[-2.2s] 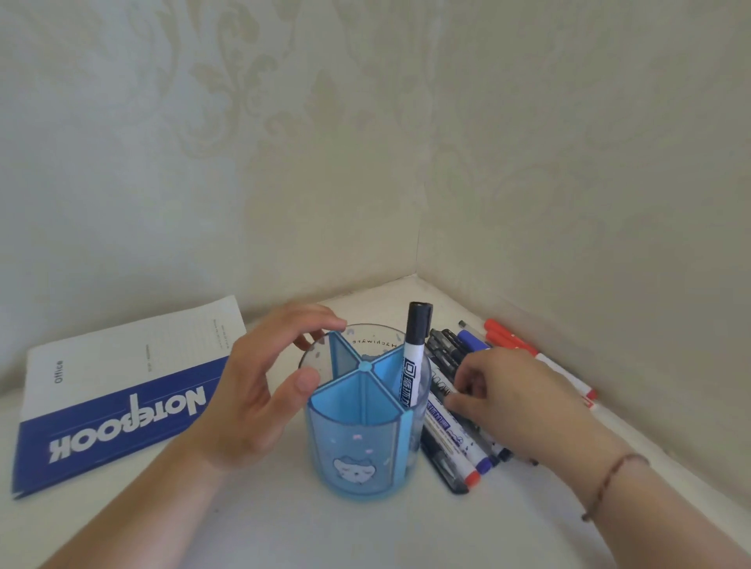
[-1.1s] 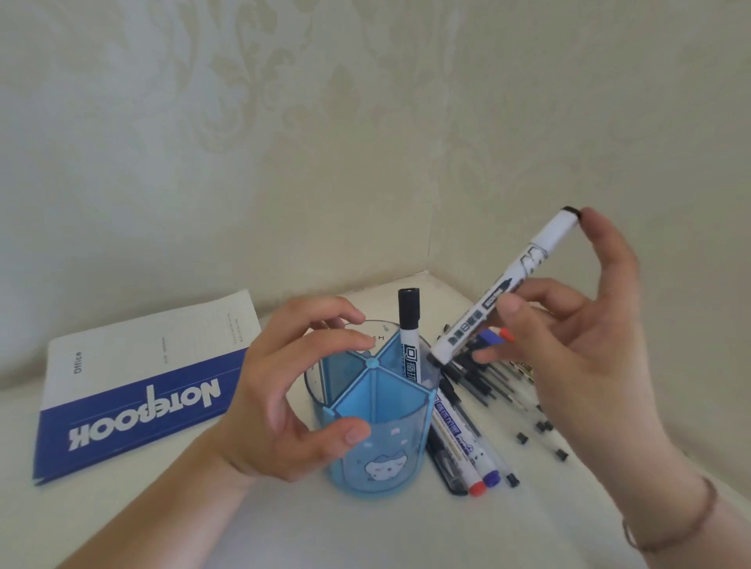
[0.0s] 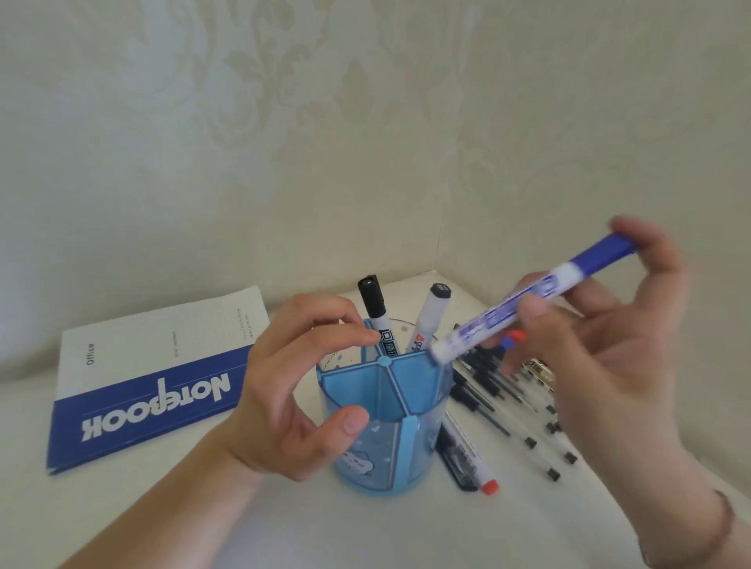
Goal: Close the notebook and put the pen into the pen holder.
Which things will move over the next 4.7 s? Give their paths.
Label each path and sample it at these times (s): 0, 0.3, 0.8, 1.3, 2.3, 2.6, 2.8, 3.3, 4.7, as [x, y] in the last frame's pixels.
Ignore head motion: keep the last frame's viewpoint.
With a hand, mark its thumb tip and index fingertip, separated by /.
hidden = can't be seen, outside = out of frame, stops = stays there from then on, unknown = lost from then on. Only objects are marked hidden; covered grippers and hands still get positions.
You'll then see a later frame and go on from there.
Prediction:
blue-capped marker with blue label: [534, 298] [440, 377] stops
slim blue-capped marker: [530, 365] [530, 365] [529, 326] [430, 303] stops
red-capped white marker: [471, 454] [471, 454] [471, 454] [471, 454] [543, 286] [414, 359] stops
red-capped marker with gray barrel: [569, 359] [569, 359] [569, 359] [569, 359] [569, 359] [569, 359] [569, 359] [538, 356] [441, 316]
red-capped marker with red label: [562, 365] [562, 365] [562, 365] [562, 365] [562, 365] [562, 365] [562, 365] [562, 365] [579, 253]
left hand: [368, 375]/[371, 329] [347, 361]/[370, 330] [363, 373]/[376, 337] [350, 358]/[372, 331] [385, 385]/[323, 250] [382, 383]/[330, 252] [398, 392]/[334, 255] [394, 394]/[332, 262] [385, 390]/[332, 253]
right hand: [524, 299]/[600, 225] [524, 321]/[511, 311] [550, 340]/[536, 320] [460, 341]/[439, 320] [545, 293]/[608, 211] [507, 307]/[520, 257] [570, 351]/[548, 343] [527, 361]/[553, 372] [567, 267]/[674, 197]

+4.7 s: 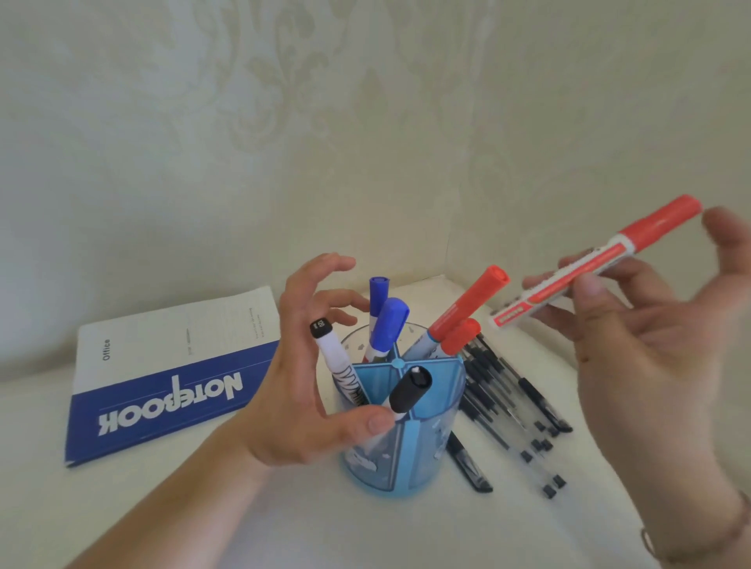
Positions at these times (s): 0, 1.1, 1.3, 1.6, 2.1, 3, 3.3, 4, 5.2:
red-capped marker with red label: [595, 262] [448, 340] stops
black gel pen: [466, 461] [466, 461] [460, 450] [499, 335] [620, 325] hidden hidden [415, 382] hidden
black gel pen: hidden hidden hidden hidden [509, 448] [473, 402] [519, 355] [387, 373] hidden
black gel pen: hidden hidden hidden hidden hidden hidden hidden [505, 416] [437, 351]
left hand: [400, 392]/[350, 257] [366, 372]/[333, 256] [377, 375]/[339, 257] [369, 358]/[328, 245] [370, 363]/[338, 247] [424, 403]/[464, 346] [466, 409]/[480, 370] [432, 364]/[417, 309] [426, 409]/[416, 300]
right hand: [582, 276]/[689, 209] [447, 415]/[457, 423] [451, 446]/[460, 421] [503, 355]/[514, 320] [750, 307]/[712, 276] [453, 399]/[484, 400] [508, 321]/[511, 331] [504, 314]/[502, 318] [490, 351]/[562, 264]

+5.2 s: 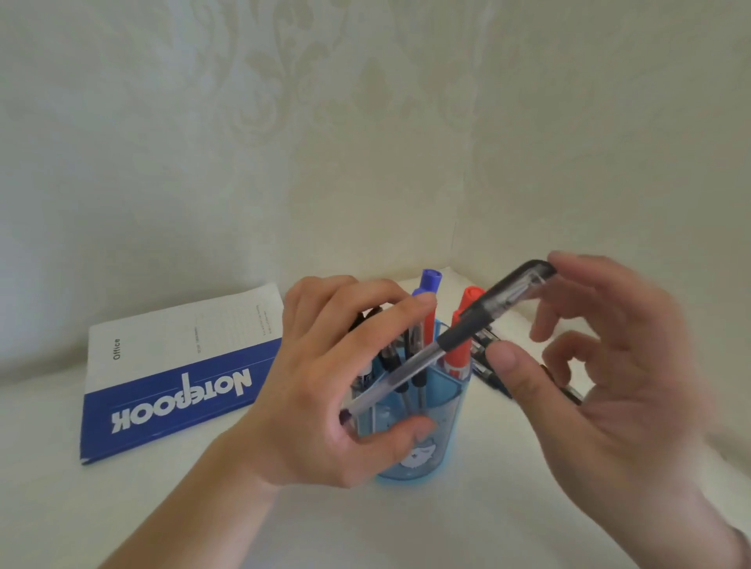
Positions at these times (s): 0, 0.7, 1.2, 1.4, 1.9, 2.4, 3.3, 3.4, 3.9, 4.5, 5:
black gel pen: [446, 343] [459, 373] [459, 373] [459, 373] hidden hidden hidden hidden hidden hidden hidden
black gel pen: hidden hidden hidden [487, 378] [606, 293] [438, 367] hidden hidden hidden hidden hidden
black gel pen: hidden hidden hidden hidden hidden hidden [622, 275] [590, 282] [449, 363] hidden hidden
black gel pen: hidden hidden hidden hidden hidden hidden [537, 394] [537, 394] [537, 394] [546, 312] [496, 338]
left hand: [436, 402]/[424, 291] [448, 398]/[433, 290] [434, 401]/[457, 317] [408, 390]/[425, 289] [428, 394]/[424, 287] [431, 388]/[443, 300] [446, 398]/[453, 329] [444, 401]/[452, 328] [448, 383]/[446, 313] [502, 405]/[480, 350] [466, 380]/[459, 343]
right hand: [501, 341]/[575, 249] [480, 364]/[456, 312] [474, 374]/[491, 371] [484, 377]/[489, 362] [702, 247]/[674, 223] [523, 303]/[515, 316] [657, 251]/[634, 238] [597, 276]/[668, 215] [521, 309]/[520, 291] [543, 282]/[579, 238] [526, 308]/[548, 255]

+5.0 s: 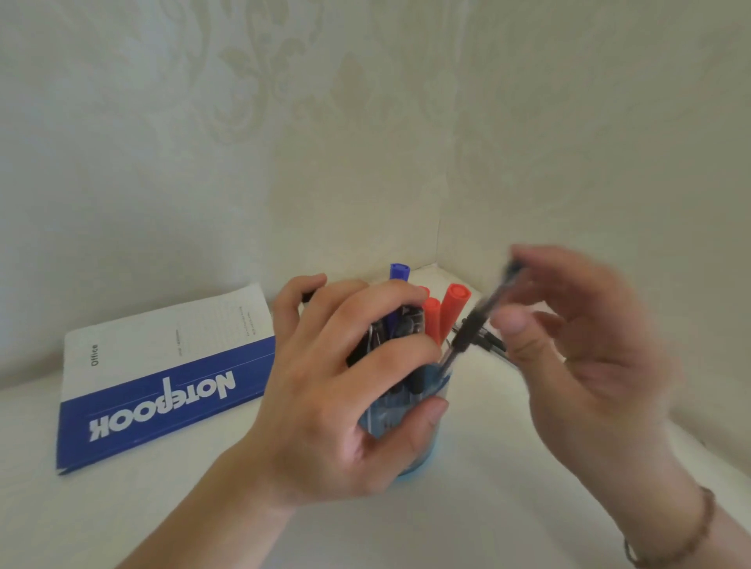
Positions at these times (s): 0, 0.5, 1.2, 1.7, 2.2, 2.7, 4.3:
blue pen holder: [397, 401] [405, 405] [390, 401] [390, 403] [396, 405] [380, 407] [383, 406]
black gel pen: [468, 332] [408, 361] hidden hidden hidden hidden hidden
black gel pen: hidden [494, 346] [597, 257] [407, 354] hidden hidden hidden
black gel pen: hidden hidden [514, 362] [497, 357] [490, 354] [517, 299] hidden
black gel pen: hidden hidden [535, 348] [535, 348] [535, 348] hidden [582, 281]
left hand: [445, 375]/[437, 338] [412, 352]/[400, 284] [381, 340]/[384, 300] [394, 345]/[391, 299] [387, 356]/[393, 302] [378, 351]/[392, 299] [411, 378]/[411, 298]
right hand: [501, 301]/[519, 248] [496, 346]/[504, 351] [573, 267]/[665, 190] [421, 373]/[425, 310] [488, 347]/[486, 321] [518, 305]/[577, 204] [594, 281]/[583, 234]

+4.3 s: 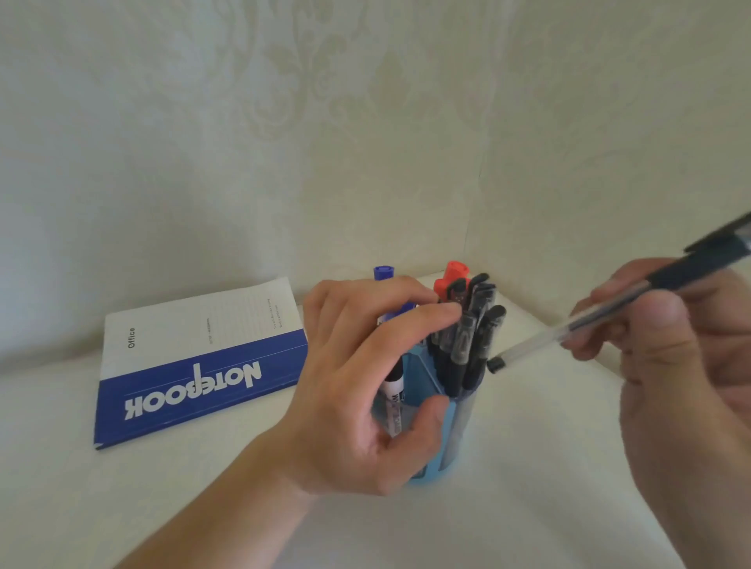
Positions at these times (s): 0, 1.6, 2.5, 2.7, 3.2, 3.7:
blue pen holder: [420, 407] hidden [460, 350] [466, 336] [468, 257] [470, 254]
white marker with black tip: hidden hidden [409, 293] [416, 285] [442, 215] hidden
slim blue-capped marker: [384, 273] [384, 273] [458, 239] [461, 233] [472, 183] [452, 201]
red-capped marker with gray barrel: [455, 272] [455, 272] [493, 242] [493, 236] [489, 180] [486, 177]

